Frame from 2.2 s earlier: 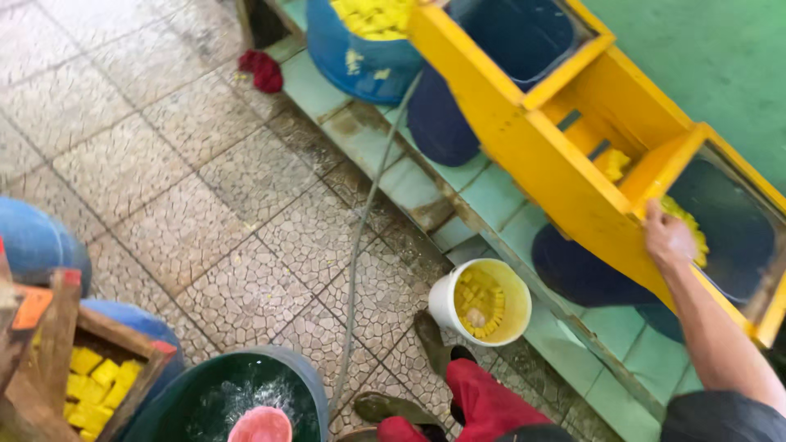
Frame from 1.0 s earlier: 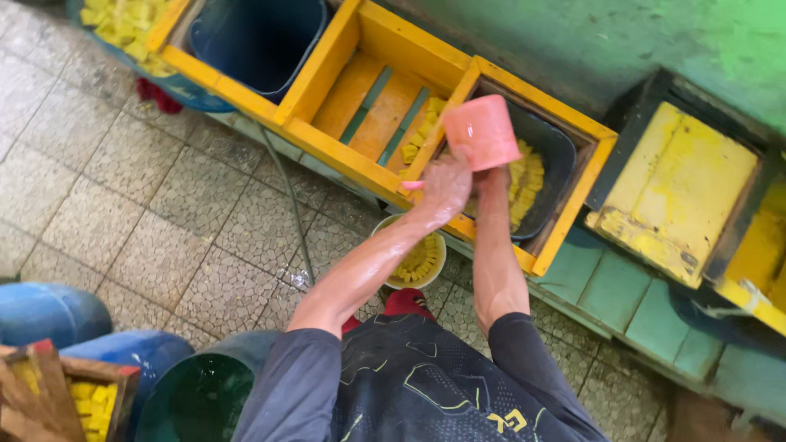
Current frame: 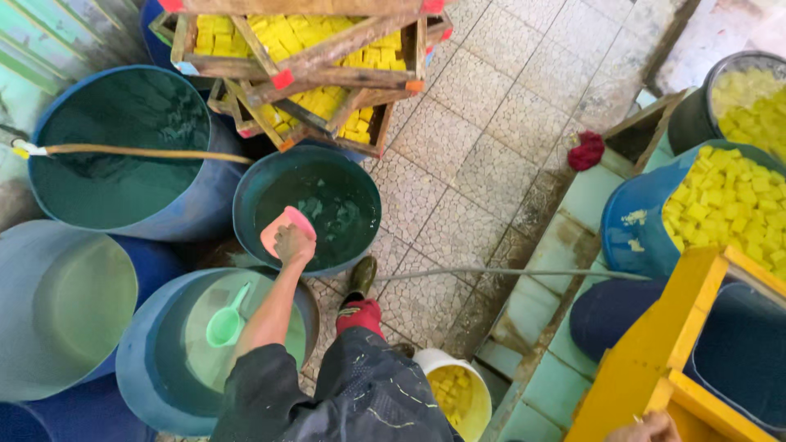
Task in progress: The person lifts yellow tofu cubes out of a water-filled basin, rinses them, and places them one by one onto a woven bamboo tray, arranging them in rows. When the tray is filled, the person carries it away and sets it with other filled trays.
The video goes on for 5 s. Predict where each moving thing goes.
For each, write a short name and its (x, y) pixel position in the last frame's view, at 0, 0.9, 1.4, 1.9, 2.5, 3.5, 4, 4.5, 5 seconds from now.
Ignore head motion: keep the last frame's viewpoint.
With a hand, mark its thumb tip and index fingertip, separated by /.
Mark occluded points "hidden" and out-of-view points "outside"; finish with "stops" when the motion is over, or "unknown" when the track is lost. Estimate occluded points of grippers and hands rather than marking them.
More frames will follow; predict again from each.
pink plastic water dipper: (289, 232) (279, 185) (279, 185) hidden hidden hidden hidden hidden hidden
wood-framed woven bamboo tray of tofu: (307, 5) outside (341, 8) (415, 125) (600, 289) (747, 403) (743, 404) (758, 396) (783, 420)
left hand: (312, 231)/(302, 224) outside/(414, 17) (334, 138)/(327, 149) (281, 94)/(282, 102) (514, 169)/(507, 160) (715, 259)/(726, 256) (695, 243)/(709, 239) (703, 251)/(714, 241) (722, 362)/(749, 353)
right hand: (661, 414)/(660, 415) (450, 122)/(457, 119) (424, 155)/(450, 129) (489, 289)/(505, 264) outside outside outside outside outside

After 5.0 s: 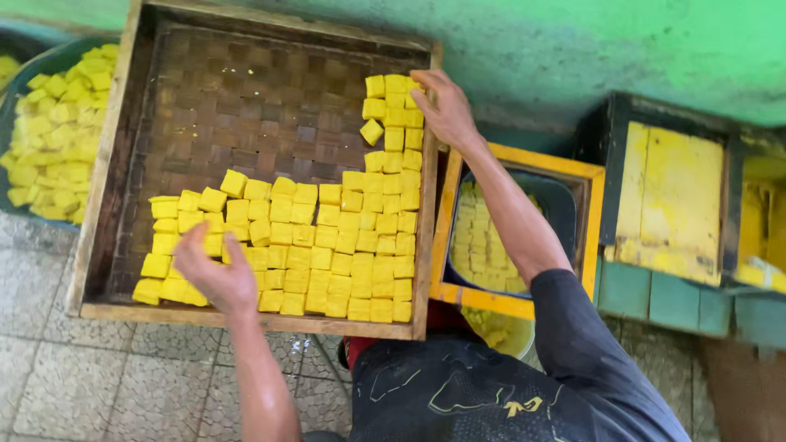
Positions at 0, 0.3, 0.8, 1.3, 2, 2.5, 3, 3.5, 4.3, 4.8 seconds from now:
handful of yellow tofu cubes: hidden hidden (375, 106) (357, 145) (304, 247) (288, 255) (297, 238) (328, 253) hidden hidden
left hand: (232, 238)/(207, 228) (327, 286)/(310, 277) (335, 254)/(325, 244) (353, 191)/(345, 183) (277, 248)/(295, 222) (253, 265)/(275, 234) (268, 245)/(265, 238) (268, 247)/(310, 199) (359, 247)/(355, 238) (319, 250)/(304, 233)
right hand: (415, 92)/(416, 75) (374, 86)/(370, 73) (374, 112)/(370, 93) (357, 160)/(350, 135) (360, 200)/(357, 185) (332, 194)/(328, 171) (326, 225)/(313, 197) (334, 287)/(304, 218) (481, 306)/(505, 295) (403, 171)/(401, 155)

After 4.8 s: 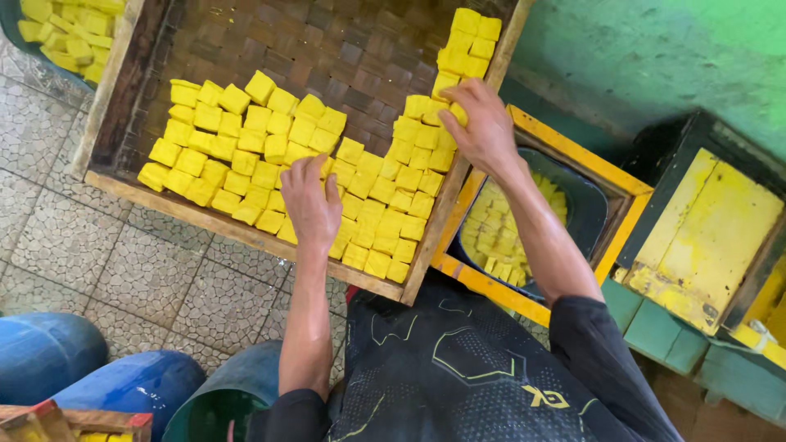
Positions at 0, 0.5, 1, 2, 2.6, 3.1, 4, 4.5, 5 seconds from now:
handful of yellow tofu cubes: hidden hidden (397, 154) (318, 194) (486, 217) hidden hidden hidden hidden
yellow tofu cube: hidden hidden hidden hidden (473, 183) (393, 196) (328, 212) (363, 204) (359, 190)
left hand: (335, 177)/(324, 155) (318, 187)/(317, 162) (348, 180)/(338, 162) (252, 189)/(289, 146) (466, 187)/(477, 167) (388, 198)/(389, 177) (324, 212)/(321, 193) (371, 208)/(358, 177) (363, 193)/(351, 170)
right hand: (446, 117)/(449, 99) (408, 132)/(407, 111) (396, 166)/(400, 136) (321, 237)/(331, 148) (469, 242)/(493, 193) (462, 271)/(438, 248) (463, 269)/(449, 256) (491, 100)/(497, 87) (464, 36)/(466, 16)

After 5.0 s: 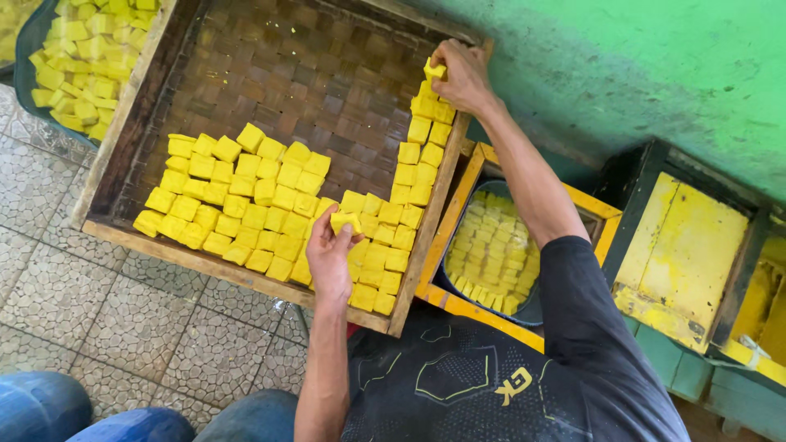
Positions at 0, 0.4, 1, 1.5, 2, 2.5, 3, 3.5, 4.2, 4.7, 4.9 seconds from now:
yellow tofu cube: (345, 223) (365, 184) hidden hidden hidden hidden hidden hidden hidden hidden hidden
handful of yellow tofu cubes: (435, 71) (426, 98) (365, 186) (346, 197) (337, 201) (340, 195) (412, 218) hidden hidden hidden hidden
left hand: (348, 226)/(337, 206) (373, 187)/(362, 176) (335, 172)/(354, 167) (319, 191)/(333, 176) (306, 195)/(328, 177) (298, 196)/(323, 171) (361, 199)/(401, 176) (401, 195)/(410, 179) (358, 205)/(358, 196) (358, 214)/(356, 205) (371, 205)/(372, 199)
right hand: (434, 84)/(435, 67) (430, 109)/(430, 91) (406, 137)/(407, 114) (411, 146)/(412, 129) (416, 167)/(414, 146) (392, 213)/(387, 178) (411, 246)/(397, 195) (514, 298)/(518, 266) (463, 81)/(457, 63) (453, 95)/(451, 78) (451, 107)/(447, 86)

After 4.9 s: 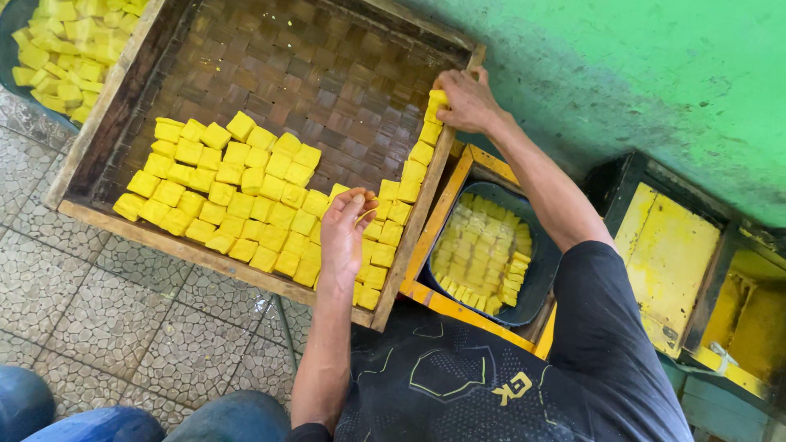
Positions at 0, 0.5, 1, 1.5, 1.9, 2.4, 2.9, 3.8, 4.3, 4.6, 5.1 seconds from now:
handful of yellow tofu cubes: (437, 102) (412, 144) (373, 174) (367, 160) (374, 145) (444, 178) hidden hidden hidden hidden hidden
handful of yellow tofu cubes: hidden hidden hidden hidden hidden hidden hidden hidden (362, 194) (303, 198) (296, 192)
left hand: (359, 199)/(360, 193) (385, 165)/(377, 157) (356, 162)/(373, 159) (343, 150)/(362, 143) (333, 138)/(369, 131) (429, 144)/(455, 138) (399, 124)/(415, 127) (379, 204)/(389, 189) (350, 187)/(346, 170) (267, 191)/(294, 181) (250, 188)/(280, 171)
right hand: (443, 108)/(440, 88) (416, 160)/(417, 130) (432, 146)/(431, 130) (421, 169)/(425, 155) (406, 186)/(410, 151) (438, 175)/(471, 143) (430, 265)/(441, 226) (403, 209)/(408, 191) (370, 215)/(382, 190) (361, 197)/(366, 183) (328, 211)/(334, 186)

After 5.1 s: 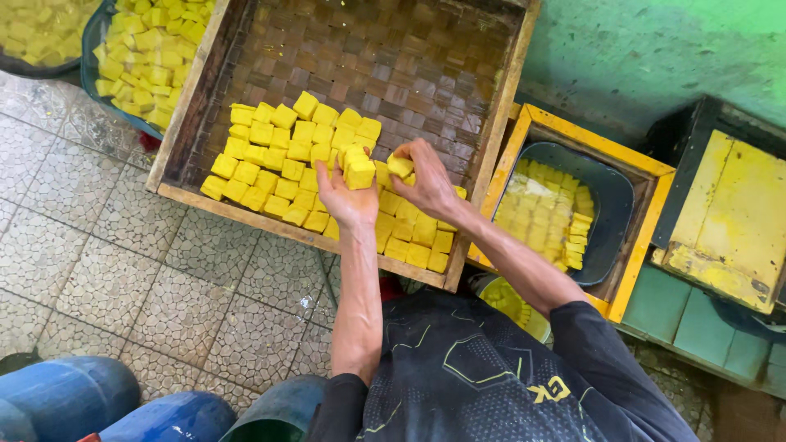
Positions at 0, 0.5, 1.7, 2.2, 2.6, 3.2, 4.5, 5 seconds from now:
handful of yellow tofu cubes: (356, 167) (488, 176) hidden hidden hidden hidden hidden hidden
handful of yellow tofu cubes: hidden hidden (440, 205) (403, 200) (345, 195) (328, 189) (551, 188) hidden
left hand: (314, 166)/(341, 148) (458, 148)/(478, 132) (421, 205)/(427, 183) (375, 190)/(387, 185) (319, 192)/(345, 176) (305, 192)/(316, 175) (478, 179)/(489, 166) (397, 181)/(396, 168)
right hand: (390, 181)/(396, 156) (483, 165)/(499, 138) (449, 219)/(450, 204) (414, 213)/(423, 189) (405, 190)/(410, 172) (377, 193)/(386, 167) (562, 174)/(563, 173) (547, 171)/(549, 184)

